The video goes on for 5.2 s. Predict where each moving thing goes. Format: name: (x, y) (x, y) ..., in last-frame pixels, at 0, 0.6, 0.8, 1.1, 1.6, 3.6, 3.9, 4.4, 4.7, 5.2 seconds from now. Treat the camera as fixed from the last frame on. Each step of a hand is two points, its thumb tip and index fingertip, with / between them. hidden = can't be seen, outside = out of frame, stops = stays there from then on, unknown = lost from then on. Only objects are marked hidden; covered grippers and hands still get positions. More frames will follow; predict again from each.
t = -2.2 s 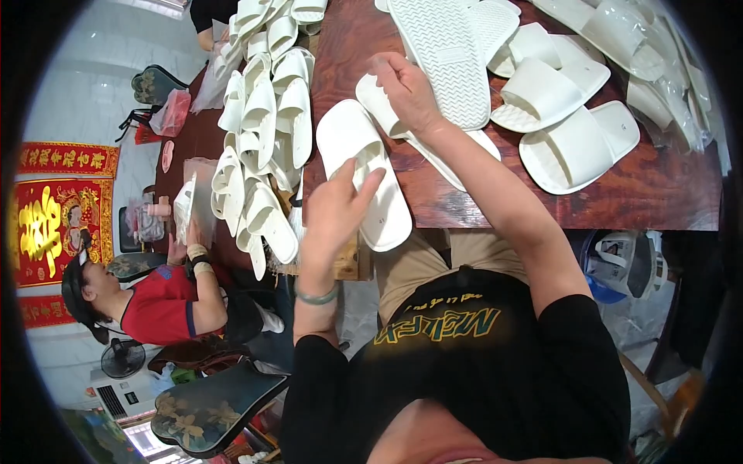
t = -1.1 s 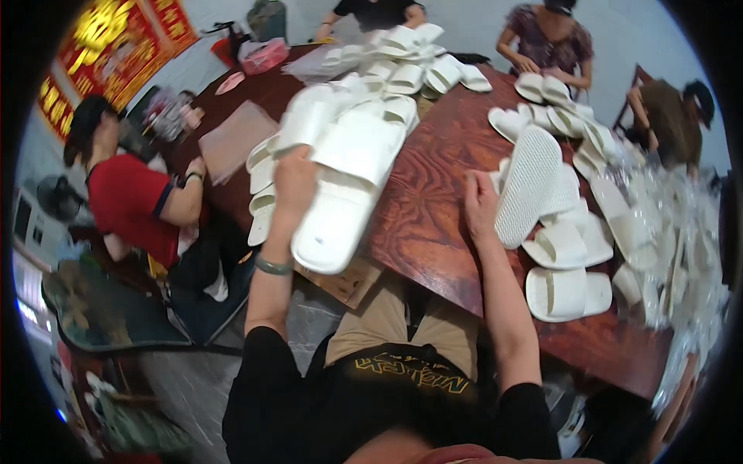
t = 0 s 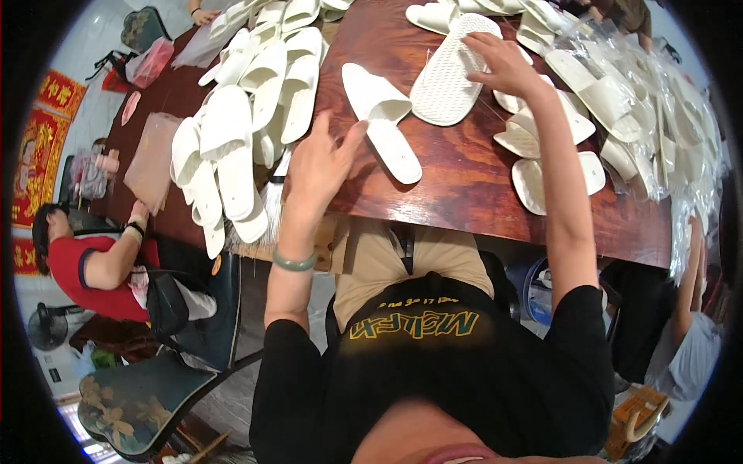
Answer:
white slide slipper: (382, 121) (372, 131) (359, 144) (351, 157) (372, 150) (371, 144) (371, 144) (373, 137) (373, 139) (346, 147)
white slide slipper: (454, 72) (435, 74) (440, 54) (461, 146) (448, 145) stops
thin clear plastic tag loop: hidden hidden hidden hidden hidden (355, 233) (419, 167) (424, 123) (404, 102) (397, 94)
left hand: (362, 126)/(337, 125) (352, 129)/(334, 136) (335, 132)/(326, 138) (325, 148)/(314, 154) (352, 139)/(331, 129) (332, 175)/(350, 176) (374, 136)/(388, 132) (390, 121)/(397, 111) (397, 118)/(400, 107) (403, 142)/(405, 140)
right hand: (468, 73)/(461, 41) (438, 53)/(445, 44) (454, 68)/(445, 48) (478, 178)/(459, 169) (489, 177)/(456, 167) (422, 173)/(421, 171) (429, 164)/(428, 159) (387, 74)/(404, 75) (387, 81)/(389, 84) (391, 70)/(401, 52)

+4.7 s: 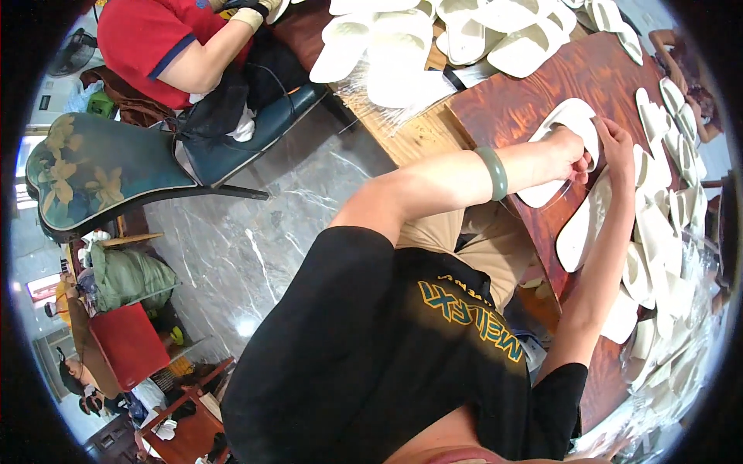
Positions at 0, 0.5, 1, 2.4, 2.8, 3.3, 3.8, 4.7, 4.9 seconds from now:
white slide slipper: (560, 145) (562, 143) (535, 160) stops
thin clear plastic tag loop: (592, 145) (595, 136) (598, 126) (571, 199) (625, 165) (618, 168) (602, 154) (621, 143) (622, 140)
left hand: (579, 149)/(590, 147) (581, 178)/(578, 175) (597, 125)/(595, 124) (618, 122)/(617, 127) (615, 162)/(606, 162) (610, 168)/(602, 172) (609, 155)/(608, 159) (623, 120)/(624, 121) (624, 129)/(626, 130)
right hand: (596, 118)/(591, 118) (608, 117)/(621, 113) (606, 115)/(611, 107) (585, 231)/(582, 226) (605, 217)/(602, 219) (590, 204)/(592, 213) (595, 211)/(595, 214) (619, 151)/(612, 148) (619, 149)/(613, 146)

